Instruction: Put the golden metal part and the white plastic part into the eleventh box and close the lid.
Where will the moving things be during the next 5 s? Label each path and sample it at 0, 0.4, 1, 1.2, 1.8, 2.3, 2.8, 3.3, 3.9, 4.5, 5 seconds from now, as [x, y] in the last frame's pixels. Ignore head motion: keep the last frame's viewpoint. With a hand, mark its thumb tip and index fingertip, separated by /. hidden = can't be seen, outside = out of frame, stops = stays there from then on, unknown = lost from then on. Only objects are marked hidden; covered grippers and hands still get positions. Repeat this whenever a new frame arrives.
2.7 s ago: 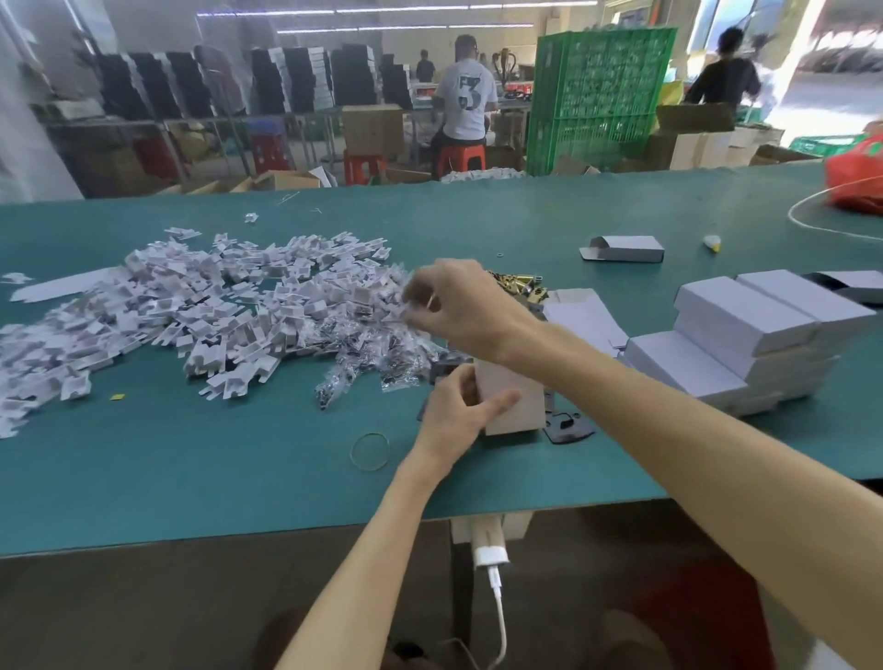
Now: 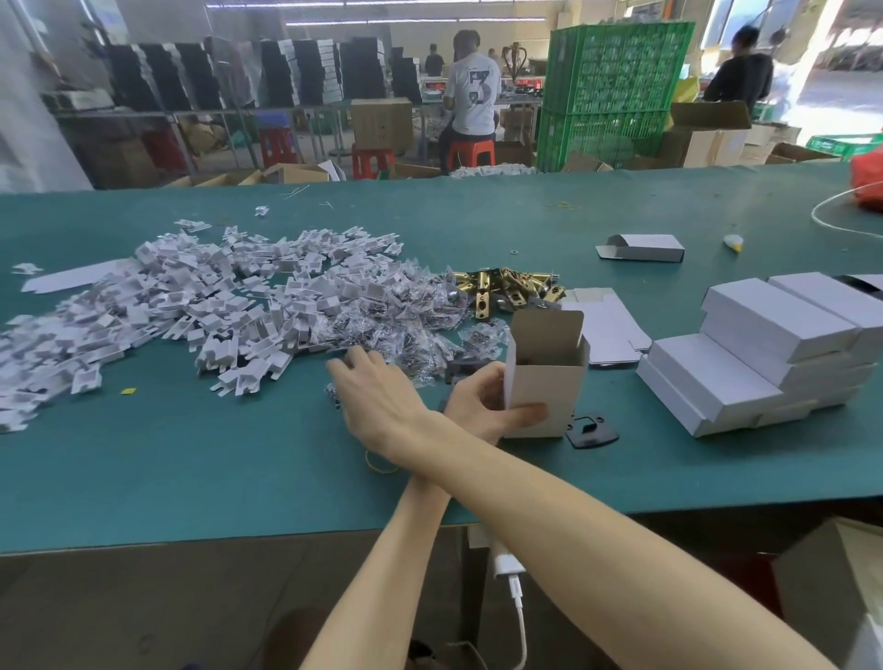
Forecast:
white cardboard box: hidden hidden [536, 396] [535, 379] [535, 378] [535, 381] [538, 383] [538, 385] [538, 384] [546, 391] [531, 399]
small clear bag of screws: [334, 392] [369, 356] [441, 281] [534, 292] hidden hidden hidden hidden hidden hidden hidden
right hand: [356, 394]/[343, 376] [362, 401]/[342, 385] [449, 257]/[446, 262] [551, 266]/[536, 258] [561, 322]/[537, 339] [552, 362]/[554, 338] [533, 388]/[561, 360] [539, 397]/[548, 373] [540, 391]/[559, 365] [560, 410]/[568, 386] [539, 433]/[541, 412]

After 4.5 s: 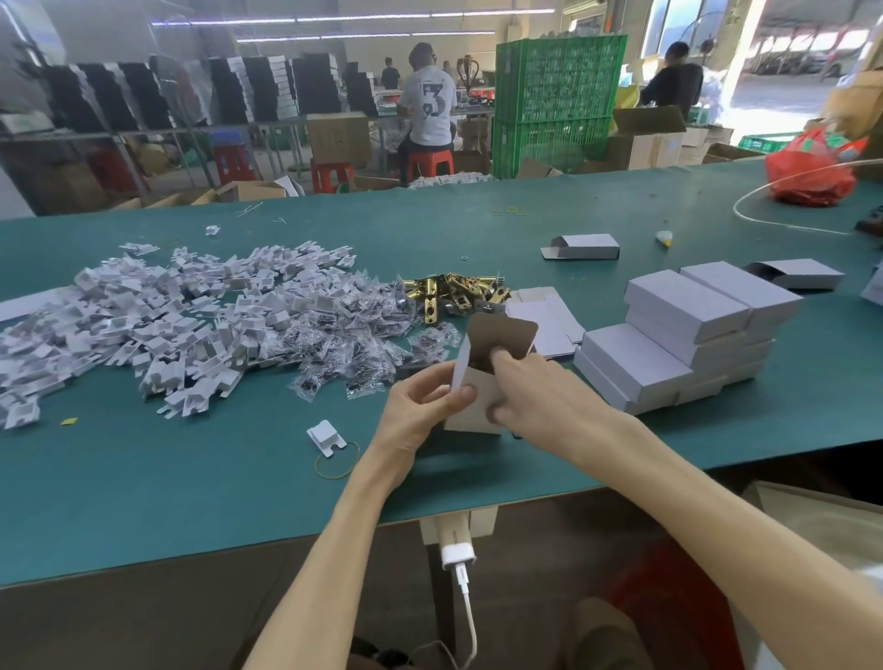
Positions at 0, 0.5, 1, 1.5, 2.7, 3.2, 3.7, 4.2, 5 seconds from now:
white cardboard box: [480, 387] [468, 395] [468, 397] [467, 394] [476, 393] [488, 416] [490, 419] [486, 420] [469, 399]
left hand: [479, 387]/[474, 365] [441, 353]/[454, 397] [447, 362]/[455, 410] [439, 352]/[471, 372] [456, 377]/[447, 330] [474, 385]/[464, 350] [472, 386]/[478, 363] [474, 385]/[477, 354] [438, 364]/[437, 337]
right hand: [495, 403]/[499, 380] [476, 426]/[478, 407] [483, 417]/[478, 407] [485, 372]/[501, 331] [489, 356]/[495, 329] [501, 374]/[501, 365] [501, 374]/[501, 366] [497, 374]/[495, 367] [486, 383]/[480, 360]

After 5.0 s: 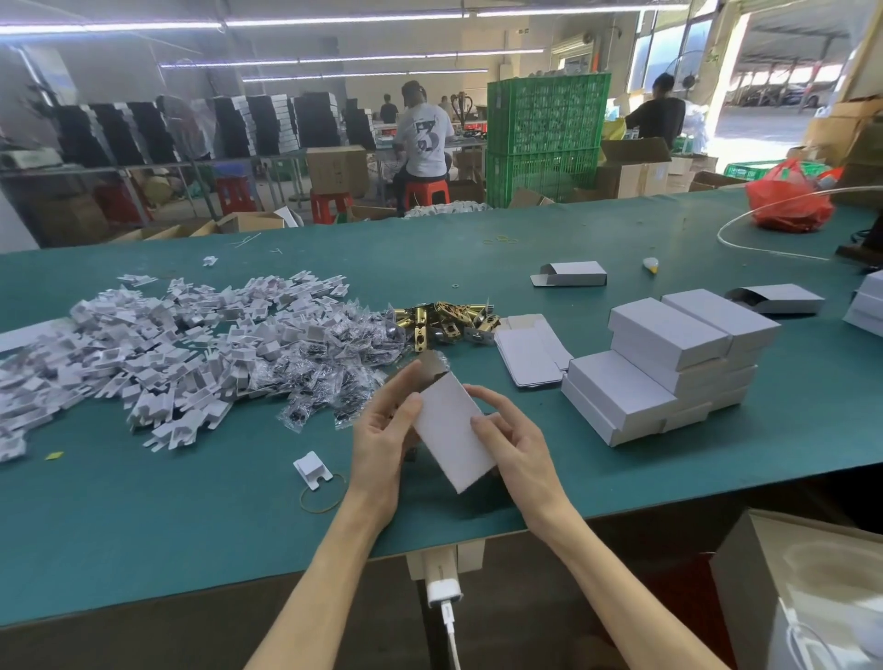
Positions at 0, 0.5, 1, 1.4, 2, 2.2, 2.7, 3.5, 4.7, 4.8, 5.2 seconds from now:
white cardboard box: [454, 430] [466, 428] [468, 432] [474, 433] [472, 438] [470, 443] [462, 447] [474, 445] stops
left hand: [423, 394]/[423, 367] [442, 405]/[444, 365] [423, 392]/[444, 383] [439, 400]/[450, 386] [435, 402]/[444, 393] [435, 403]/[444, 394] [431, 403]/[442, 393] [444, 411]/[451, 391] [442, 411]/[456, 396] [441, 410]/[457, 393] [437, 418]/[454, 397]
right hand: [470, 413]/[464, 390] [481, 406]/[490, 401] [483, 407]/[487, 407] [493, 404]/[497, 406] [494, 404]/[496, 406] [487, 409]/[491, 410] [475, 415]/[467, 407] [491, 403]/[477, 407] stops

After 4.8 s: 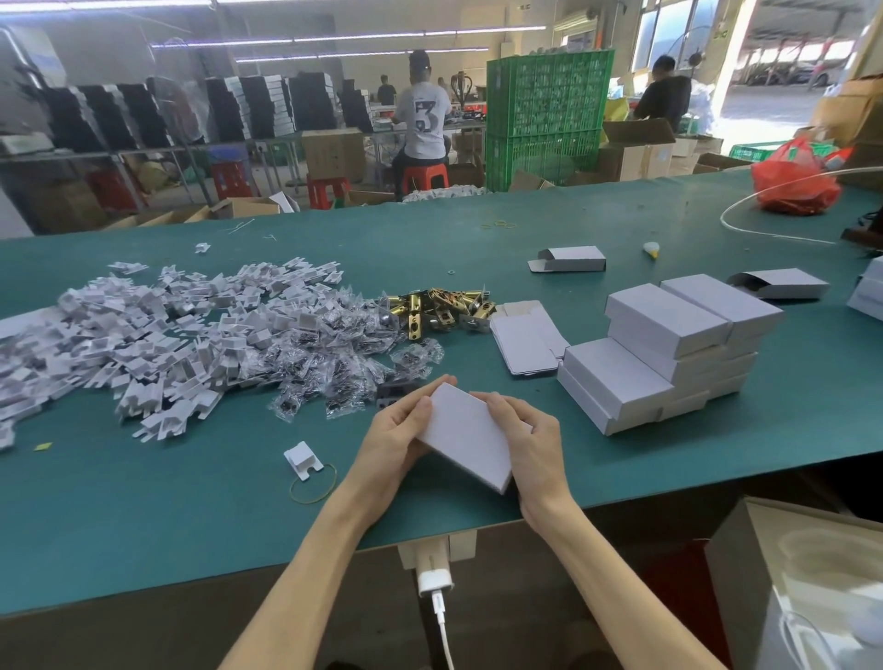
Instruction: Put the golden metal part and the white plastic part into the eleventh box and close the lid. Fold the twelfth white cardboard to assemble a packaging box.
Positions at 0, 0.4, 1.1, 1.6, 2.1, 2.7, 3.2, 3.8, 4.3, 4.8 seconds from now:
white cardboard box: [466, 435] [465, 440] [452, 434] [438, 433] [443, 437] [449, 425] [549, 352] [622, 356] stops
white cardboard box blank: [527, 337] [527, 337] [527, 337] [527, 337] [527, 337] [527, 337] [527, 337] [516, 331] [516, 326] [460, 321]
left hand: [433, 400]/[449, 382] [428, 408]/[446, 386] [423, 406]/[439, 386] [414, 397]/[435, 385] [427, 401]/[430, 381] [434, 414]/[434, 384] [432, 417]/[445, 403] [429, 425]/[446, 414] [427, 424]/[444, 416] [418, 409]/[438, 402]
right hand: [488, 392]/[471, 396] [483, 396]/[466, 398] [447, 414]/[467, 395] [429, 448]/[440, 398] [422, 452]/[431, 408] [433, 437]/[449, 390] [528, 354]/[553, 333] [517, 368]/[523, 337] [523, 357]/[518, 352] [532, 305]/[519, 322]

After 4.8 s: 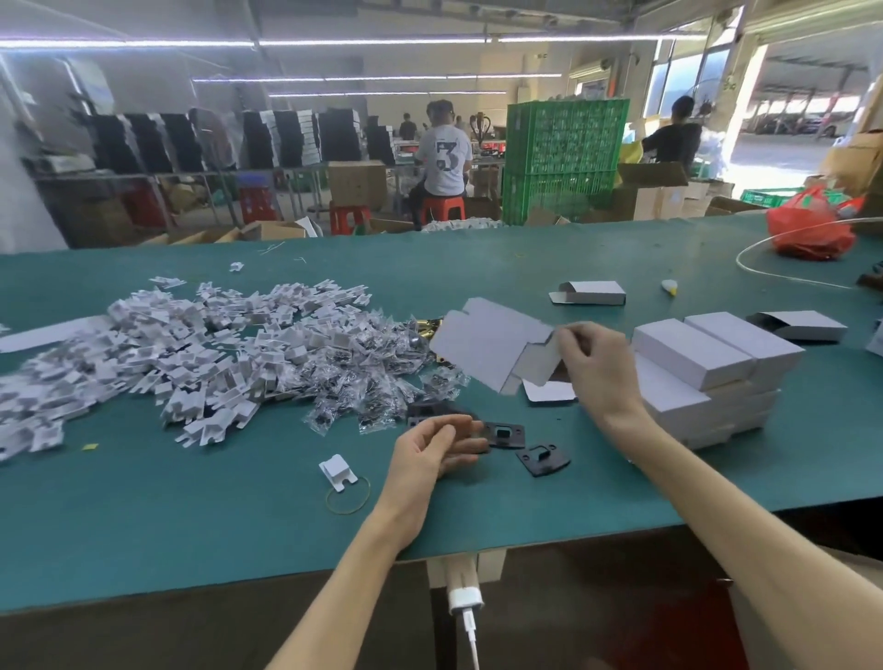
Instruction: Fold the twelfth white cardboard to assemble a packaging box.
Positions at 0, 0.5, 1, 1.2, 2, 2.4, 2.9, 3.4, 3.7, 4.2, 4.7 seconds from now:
white cardboard box blank: [497, 345] [453, 403] [453, 407] [452, 403] [454, 407] [456, 403] [458, 421] [472, 419] [479, 426] [482, 444] [491, 459]
left hand: [451, 428]/[470, 423] [446, 399]/[445, 387] [449, 404]/[457, 385] [455, 408]/[457, 378] [457, 428]/[459, 396] [448, 400]/[448, 396] [437, 409]/[438, 399] [449, 412]/[455, 404] [457, 409]/[444, 381] [465, 419]/[461, 396] [470, 426]/[471, 390]
right hand: [565, 333]/[552, 349] [518, 424]/[496, 414] [517, 428]/[497, 419] [508, 434]/[499, 410] [495, 434]/[498, 405] [484, 430]/[484, 416] [499, 418]/[502, 457] [498, 417]/[485, 423] [487, 412]/[488, 382] [498, 414]/[498, 388] [494, 420]/[484, 404]

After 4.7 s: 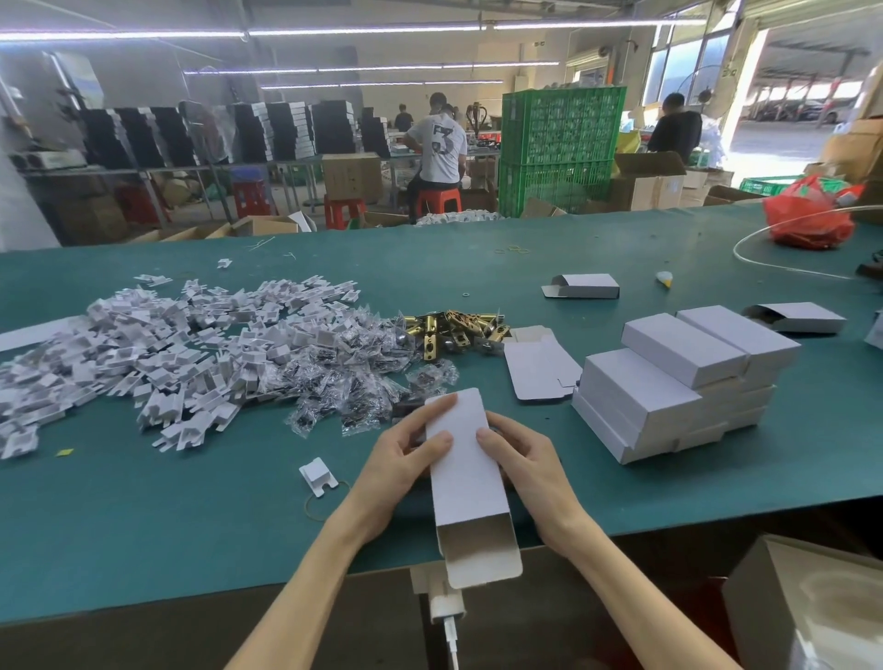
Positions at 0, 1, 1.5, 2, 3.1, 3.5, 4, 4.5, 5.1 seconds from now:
white cardboard box blank: [468, 475] [477, 475] [446, 434] [454, 437] [453, 440] [451, 425] [453, 410] [470, 425] [469, 427]
left hand: [454, 434]/[455, 395] [453, 434]/[458, 400] [407, 407]/[398, 380] [422, 411]/[419, 382] [429, 414]/[419, 393] [419, 423]/[410, 392] [419, 425]/[413, 392] [406, 421]/[422, 417] [411, 412]/[415, 393]
right hand: [477, 427]/[467, 411] [481, 428]/[481, 416] [512, 401]/[481, 406] [486, 421]/[468, 411] [470, 438]/[466, 408] [478, 433]/[497, 412] [505, 415]/[505, 416] [498, 420]/[492, 420] [485, 431]/[480, 431]

